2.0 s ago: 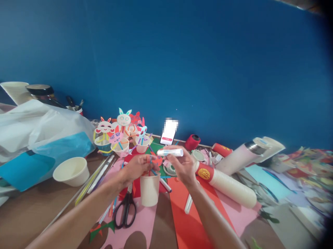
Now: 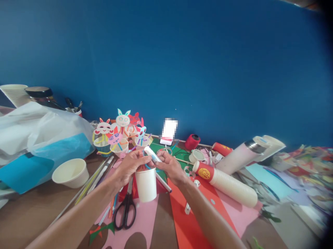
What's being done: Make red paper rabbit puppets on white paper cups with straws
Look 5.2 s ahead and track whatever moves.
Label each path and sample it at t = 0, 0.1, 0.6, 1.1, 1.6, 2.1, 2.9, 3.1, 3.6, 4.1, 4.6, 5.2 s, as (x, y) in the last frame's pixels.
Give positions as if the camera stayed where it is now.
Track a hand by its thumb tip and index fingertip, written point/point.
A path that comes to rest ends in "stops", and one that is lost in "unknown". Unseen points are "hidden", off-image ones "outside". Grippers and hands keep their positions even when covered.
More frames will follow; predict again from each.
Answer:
left hand: (152, 159)/(151, 162) (152, 158)/(150, 161) (150, 155)/(148, 158) (149, 154)/(147, 159) (150, 154)/(149, 159) (150, 155)/(149, 161) (150, 154)/(150, 160) (150, 154)/(150, 160) (151, 154)/(149, 159) (150, 154)/(150, 159) (151, 155)/(150, 160) (152, 155)/(152, 155)
right hand: (157, 163)/(158, 157) (158, 161)/(157, 156) (159, 158)/(154, 161) (159, 157)/(153, 161) (159, 158)/(154, 160) (157, 163)/(156, 161) (159, 159)/(154, 163) (158, 162)/(157, 162) (158, 160)/(156, 161) (159, 159)/(154, 163) (159, 159)/(154, 163) (160, 156)/(157, 157)

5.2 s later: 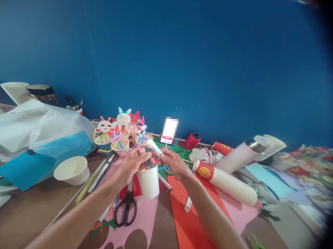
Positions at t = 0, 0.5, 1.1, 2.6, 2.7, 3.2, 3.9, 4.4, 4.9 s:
white paper cup with straws: (149, 182) (146, 183) (149, 197) (139, 189) (139, 189) (139, 189) (140, 190) (137, 187) (136, 185)
white glue stick: (155, 149) (180, 138) (162, 153) (160, 156) (160, 156) (158, 155) (172, 152) (164, 156) (154, 162)
left hand: (153, 153)/(153, 153) (152, 153)/(153, 150) (159, 160)/(156, 168) (154, 161)/(152, 165) (154, 161)/(153, 166) (153, 160)/(151, 168) (154, 158)/(156, 158) (150, 155)/(151, 158) (148, 153)/(149, 158)
right hand: (161, 155)/(158, 155) (177, 145)/(174, 141) (159, 164)/(154, 153) (171, 153)/(168, 149) (171, 154)/(167, 149) (166, 154)/(164, 150) (179, 152)/(179, 147) (169, 156)/(169, 154) (158, 167)/(158, 164)

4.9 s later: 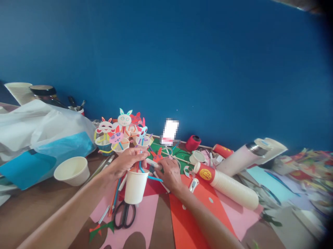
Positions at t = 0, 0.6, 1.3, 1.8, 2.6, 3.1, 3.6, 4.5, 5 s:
white paper cup with straws: (136, 186) (143, 194) (144, 197) (148, 189) (145, 184) (142, 186) (145, 189) (148, 192) (148, 193)
left hand: (148, 154)/(149, 159) (157, 162)/(157, 160) (158, 165)/(160, 160) (152, 158)/(156, 159) (151, 159)/(152, 160) (152, 159)/(153, 159) (153, 161)/(153, 164) (155, 167)/(154, 168) (156, 168)/(155, 169)
right hand: (158, 168)/(158, 166) (154, 168)/(154, 172) (153, 173)/(153, 175) (155, 168)/(158, 173) (165, 157)/(164, 161) (162, 159)/(162, 157) (164, 157)/(164, 158) stops

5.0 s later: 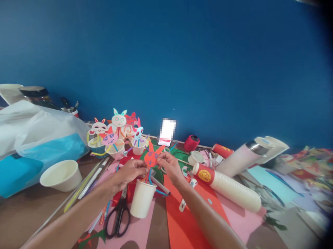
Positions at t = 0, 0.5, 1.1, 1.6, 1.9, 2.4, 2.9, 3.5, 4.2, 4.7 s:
left hand: (151, 171)/(151, 171) (151, 172)/(153, 170) (151, 172)/(153, 169) (151, 170)/(150, 171) (151, 168)/(149, 172) (152, 165)/(151, 169) (148, 171)/(149, 171) (149, 167)/(149, 172) stops
right hand: (158, 159)/(160, 161) (158, 160)/(159, 161) (157, 161)/(159, 161) (157, 161)/(159, 161) (158, 159)/(158, 161) (151, 164)/(150, 163) (151, 164)/(151, 163) (152, 165)/(152, 164) (151, 165)/(152, 163) (157, 158)/(154, 167)

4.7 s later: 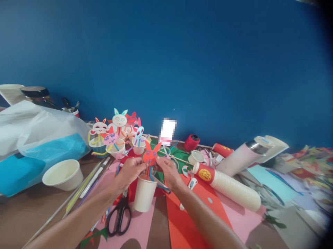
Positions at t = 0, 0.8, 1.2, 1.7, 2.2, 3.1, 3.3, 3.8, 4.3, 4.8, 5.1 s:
white paper cup with straws: (145, 194) (147, 196) (143, 197) (139, 193) (140, 190) (138, 191) (138, 192) (139, 192) stops
left hand: (150, 164)/(147, 169) (146, 169)/(149, 172) (146, 166)/(147, 169) (144, 164)/(143, 168) (144, 163)/(143, 166) (142, 162)/(141, 165) (142, 161)/(142, 165) (143, 160)/(141, 165) (145, 160)/(143, 165) stops
right hand: (157, 158)/(155, 166) (153, 164)/(154, 169) (150, 164)/(150, 167) (147, 163)/(147, 166) (147, 161)/(146, 164) stops

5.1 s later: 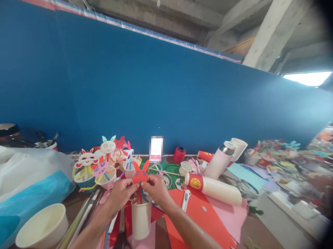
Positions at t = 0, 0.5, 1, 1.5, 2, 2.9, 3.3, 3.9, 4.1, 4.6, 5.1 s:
white paper cup with straws: (141, 219) (144, 218) (144, 219) (142, 222) (142, 222) (144, 221) (145, 218) (151, 203) (149, 205) (145, 215) (143, 217)
red paper rabbit head: (140, 176) (141, 174) (141, 175) (141, 176) (142, 177) (143, 177) (144, 176) (155, 164) (154, 165) (147, 173) (145, 174)
left hand: (142, 184)/(139, 190) (140, 185)/(140, 189) (140, 183)/(140, 189) (140, 185)/(140, 191) (140, 185)/(139, 191) (143, 185)/(142, 192) (143, 185)/(146, 187) (135, 176)/(138, 176) (137, 177)/(139, 176) (142, 181)/(144, 179) (145, 184)/(146, 184)
right hand: (143, 183)/(142, 185) (144, 182)/(145, 186) (144, 182)/(144, 186) (144, 185)/(143, 186) (146, 179)/(146, 186) (145, 183)/(145, 185) (146, 182)/(148, 185) (156, 171)/(154, 172) (155, 172)/(154, 173) (148, 178)/(147, 180) (147, 180)/(145, 181)

